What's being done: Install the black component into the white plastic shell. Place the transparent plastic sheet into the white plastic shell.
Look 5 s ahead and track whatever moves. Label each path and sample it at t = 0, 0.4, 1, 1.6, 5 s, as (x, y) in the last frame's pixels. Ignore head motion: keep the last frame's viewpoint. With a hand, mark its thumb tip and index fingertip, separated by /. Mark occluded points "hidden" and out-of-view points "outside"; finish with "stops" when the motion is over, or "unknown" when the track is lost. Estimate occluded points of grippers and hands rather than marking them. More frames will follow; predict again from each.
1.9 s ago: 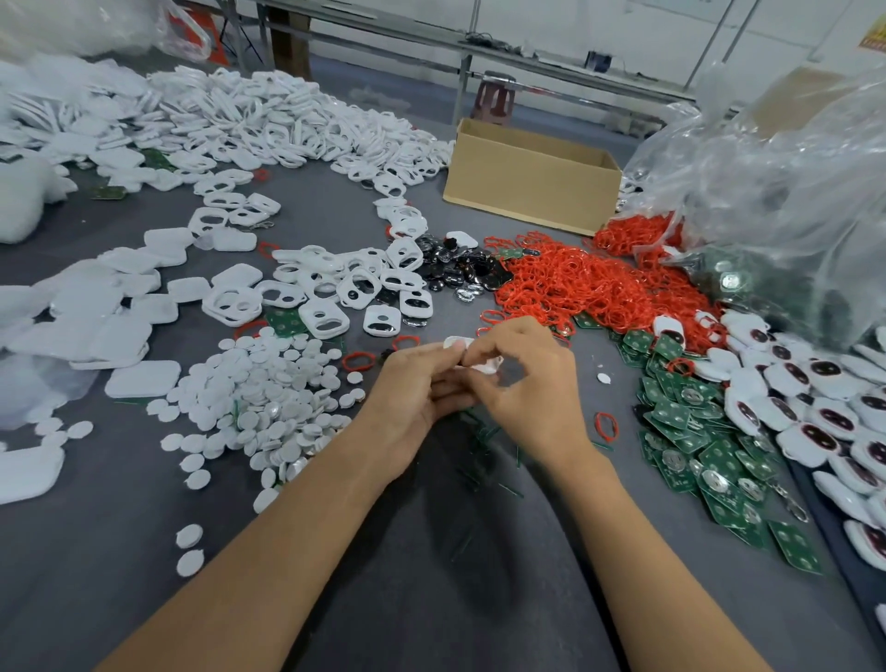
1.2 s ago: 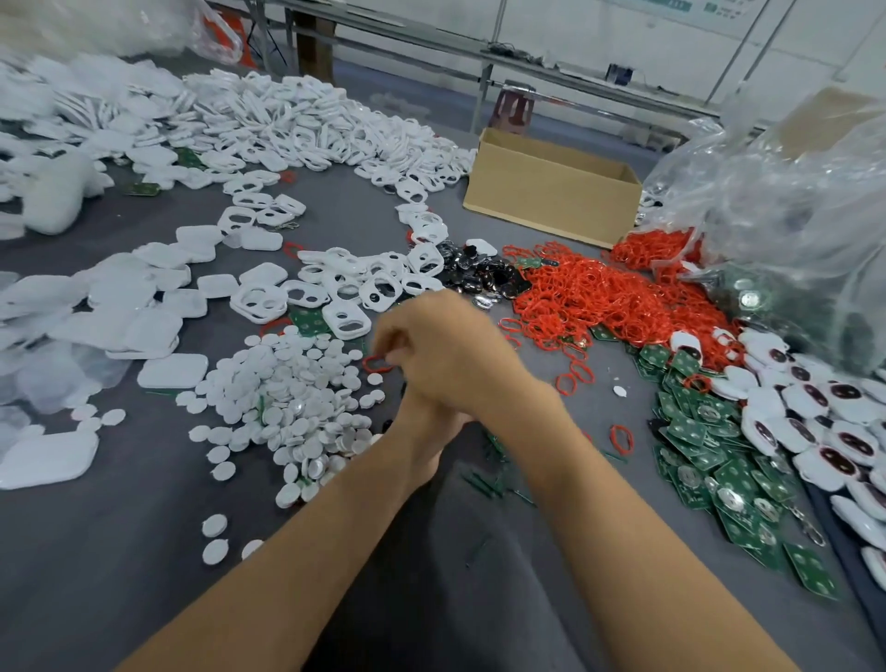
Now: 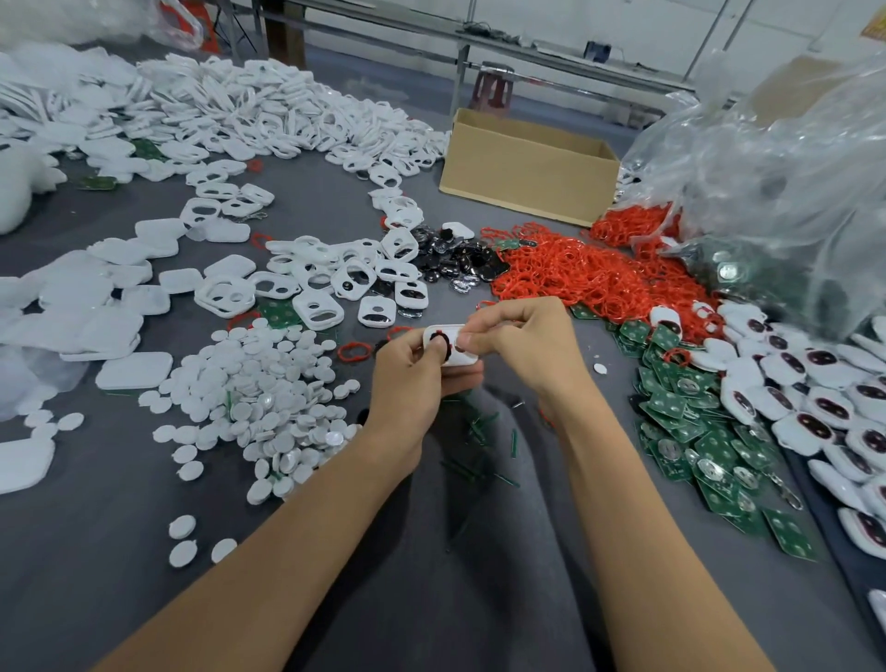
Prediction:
left hand: (437, 340)/(466, 342) (435, 340)/(461, 345) (472, 372)/(474, 334) (494, 361)/(470, 319) (473, 359)/(462, 326)
right hand: (460, 345)/(461, 337) (459, 346)/(461, 348) (462, 343)/(464, 332) (463, 340)/(466, 305) (461, 268)/(434, 258)

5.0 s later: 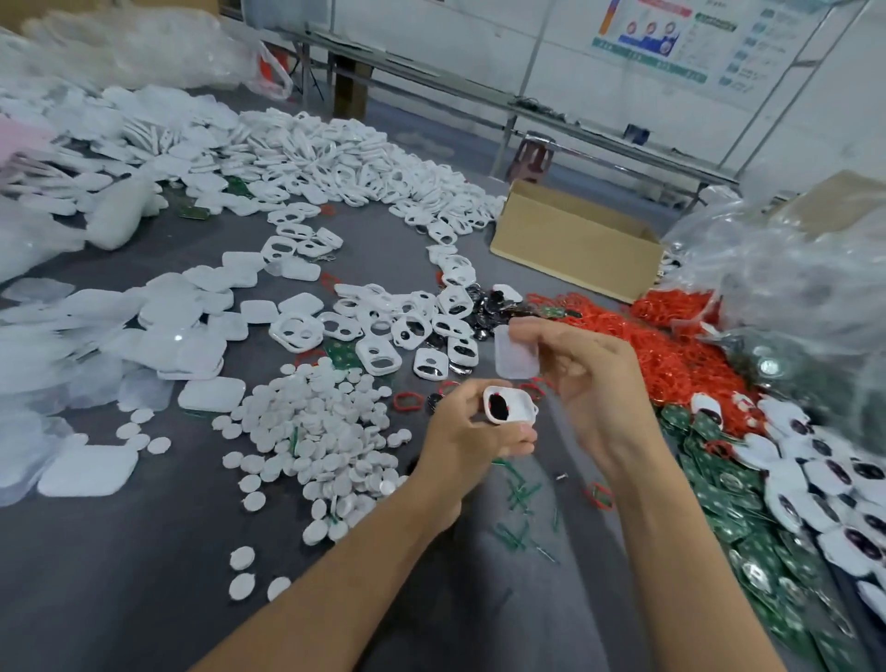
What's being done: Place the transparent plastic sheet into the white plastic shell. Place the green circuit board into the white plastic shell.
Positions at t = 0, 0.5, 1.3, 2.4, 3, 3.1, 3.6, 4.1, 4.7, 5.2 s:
transparent plastic sheet: (516, 352) (529, 368) (510, 377) (499, 390) (500, 397) (500, 397) (511, 395) (510, 401) (516, 410) (517, 413)
left hand: (528, 427)/(521, 393) (534, 427)/(526, 390) (528, 415)/(510, 382) (475, 380)/(497, 378) (481, 386)/(496, 382) (485, 389)/(498, 382) (536, 420)/(514, 380) (521, 426)/(513, 387) (525, 435)/(523, 399) (527, 435)/(527, 401)
right hand: (536, 343)/(514, 332) (532, 370)/(540, 349) (525, 391)/(525, 376) (519, 386)/(524, 391) (510, 393)/(527, 392) (512, 395)/(528, 388) (533, 380)/(533, 392) (660, 426)/(626, 399) (705, 377)/(701, 419) (695, 515)/(705, 477)

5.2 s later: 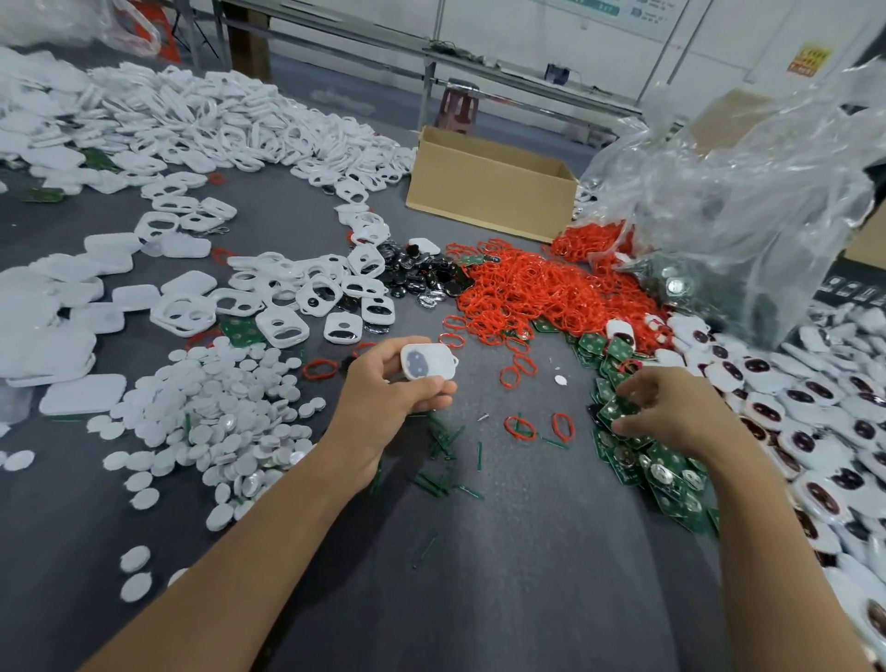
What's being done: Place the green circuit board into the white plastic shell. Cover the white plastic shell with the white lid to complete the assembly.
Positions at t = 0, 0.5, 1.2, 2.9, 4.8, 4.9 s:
green circuit board: hidden (497, 336) (422, 357) (421, 361) hidden (423, 358)
white plastic lid: (83, 395) (83, 395) (83, 395) (83, 395) (348, 306) (399, 298)
right hand: (608, 429)/(615, 393) (511, 342)/(518, 330) (438, 361)/(442, 350) (436, 367)/(432, 349) (342, 279)/(351, 274) (397, 266)/(403, 264)

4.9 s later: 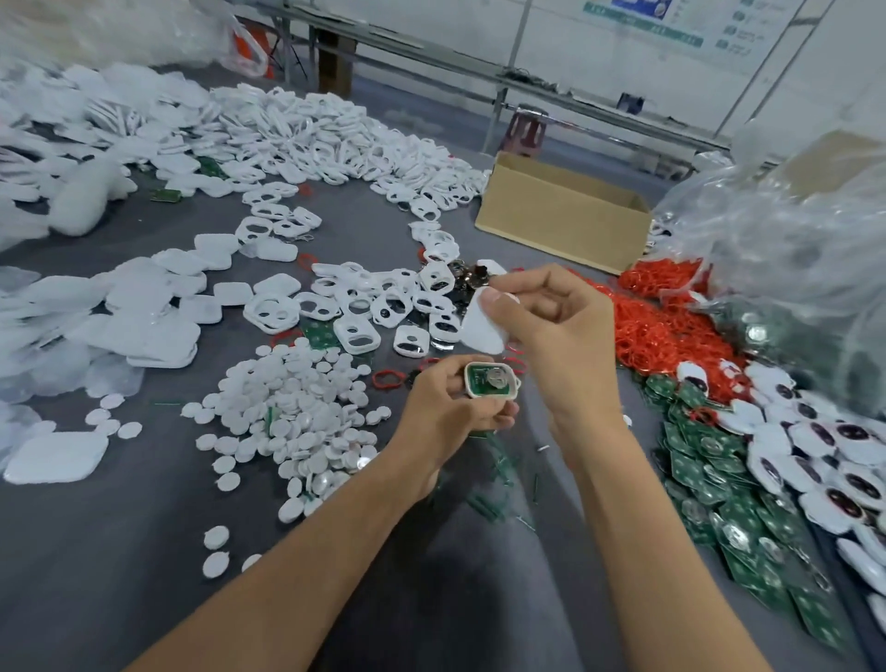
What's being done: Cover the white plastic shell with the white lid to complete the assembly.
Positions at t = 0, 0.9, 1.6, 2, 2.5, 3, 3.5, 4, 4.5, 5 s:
white plastic shell: (491, 381) (481, 372) (490, 383) (495, 388) (485, 384) (494, 370) (491, 364) (494, 359) (501, 374) (494, 368)
white plastic lid: (485, 323) (481, 364) (491, 380) (496, 385) (486, 382) (495, 367) (492, 364) hidden hidden hidden
left hand: (503, 402)/(503, 375) (493, 390)/(488, 354) (489, 386)/(503, 366) (495, 376)/(515, 368) (475, 368)/(495, 363) (484, 365)/(499, 371) (477, 362)/(485, 370) (487, 371)/(483, 348) (481, 373)/(479, 338) (473, 370)/(471, 333)
right hand: (484, 291)/(492, 290) (496, 359)/(503, 356) (503, 365)/(490, 366) (507, 376)/(489, 364) (497, 366)/(487, 351) (506, 351)/(499, 362) (501, 346)/(496, 356) (510, 370)/(505, 341) (508, 390)/(503, 371) (498, 387)/(488, 372)

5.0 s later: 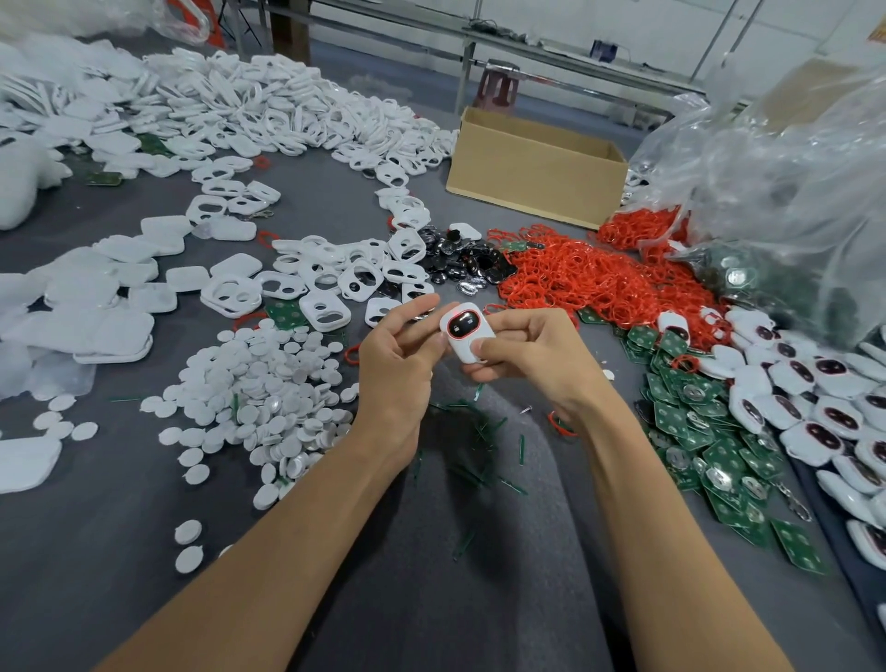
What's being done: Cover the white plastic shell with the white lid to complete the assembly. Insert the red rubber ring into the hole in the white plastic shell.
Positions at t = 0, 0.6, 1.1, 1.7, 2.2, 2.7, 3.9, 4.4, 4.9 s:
white plastic shell: (468, 333) (564, 380) outside hidden hidden hidden hidden hidden hidden
black oval component: (464, 324) (557, 375) outside hidden hidden hidden hidden hidden hidden
white plastic shell: (417, 291) (417, 291) (417, 291) (417, 291) (428, 300) (465, 336) (439, 331) (431, 327) (438, 334)
red rubber ring: hidden hidden hidden hidden hidden hidden (466, 321) (460, 320) (442, 319)
left hand: (447, 337)/(441, 298) (454, 343)/(459, 316) (447, 346)/(454, 328) (466, 358)/(469, 335) (415, 332)/(419, 303) (449, 320)/(471, 335) (456, 322)/(458, 310) (456, 314)/(456, 313) (448, 327)/(443, 301)
right hand: (474, 352)/(462, 337) (582, 394)/(572, 367) outside (529, 352)/(512, 337) (437, 322)/(439, 312) (487, 331)/(470, 316) (473, 320)/(469, 308) (465, 318)/(465, 313) (457, 318)/(453, 315)

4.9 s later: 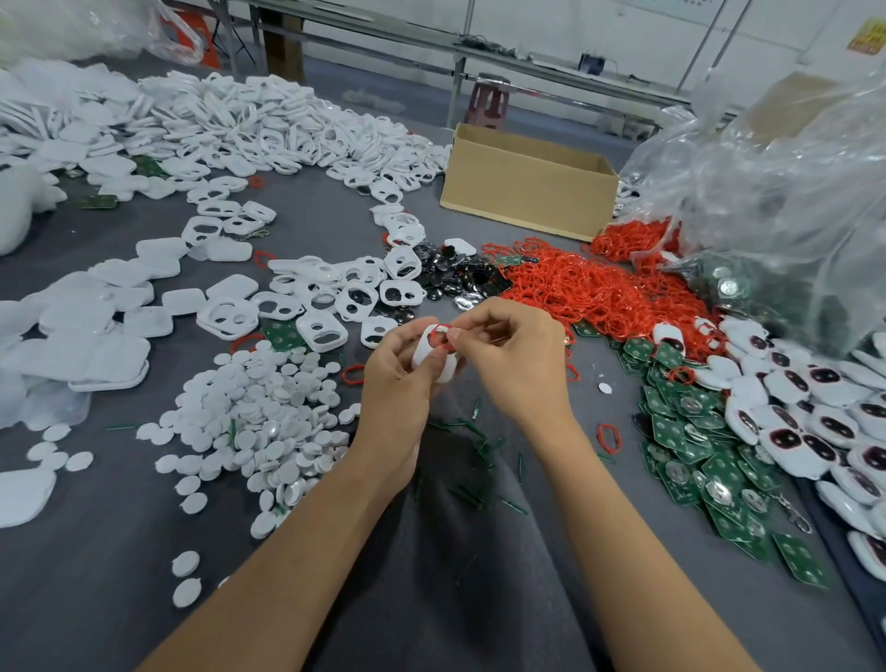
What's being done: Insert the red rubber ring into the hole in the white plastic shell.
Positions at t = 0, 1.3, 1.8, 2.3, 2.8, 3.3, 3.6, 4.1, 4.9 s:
white plastic shell: (435, 353) (434, 346) (429, 354) (427, 357) (454, 360) (431, 338) (423, 335) (418, 338) (431, 344)
red rubber ring: (439, 338) (436, 333) (436, 336) (449, 345) (463, 353) (440, 328) (440, 326) (434, 326) (440, 331)
left hand: (445, 346)/(439, 320) (452, 344)/(445, 308) (430, 331)/(438, 314) (423, 329)/(437, 317) (460, 337)/(474, 320) (430, 321)/(439, 305) (431, 319)/(434, 307) (422, 324)/(429, 312) (431, 324)/(438, 309)
right hand: (453, 336)/(449, 334) (457, 329)/(448, 327) (449, 336)/(449, 343) (435, 344)/(437, 335) (461, 358)/(478, 349) (438, 320)/(449, 337) (435, 322)/(443, 332) (429, 330)/(433, 336) (450, 334)/(441, 320)

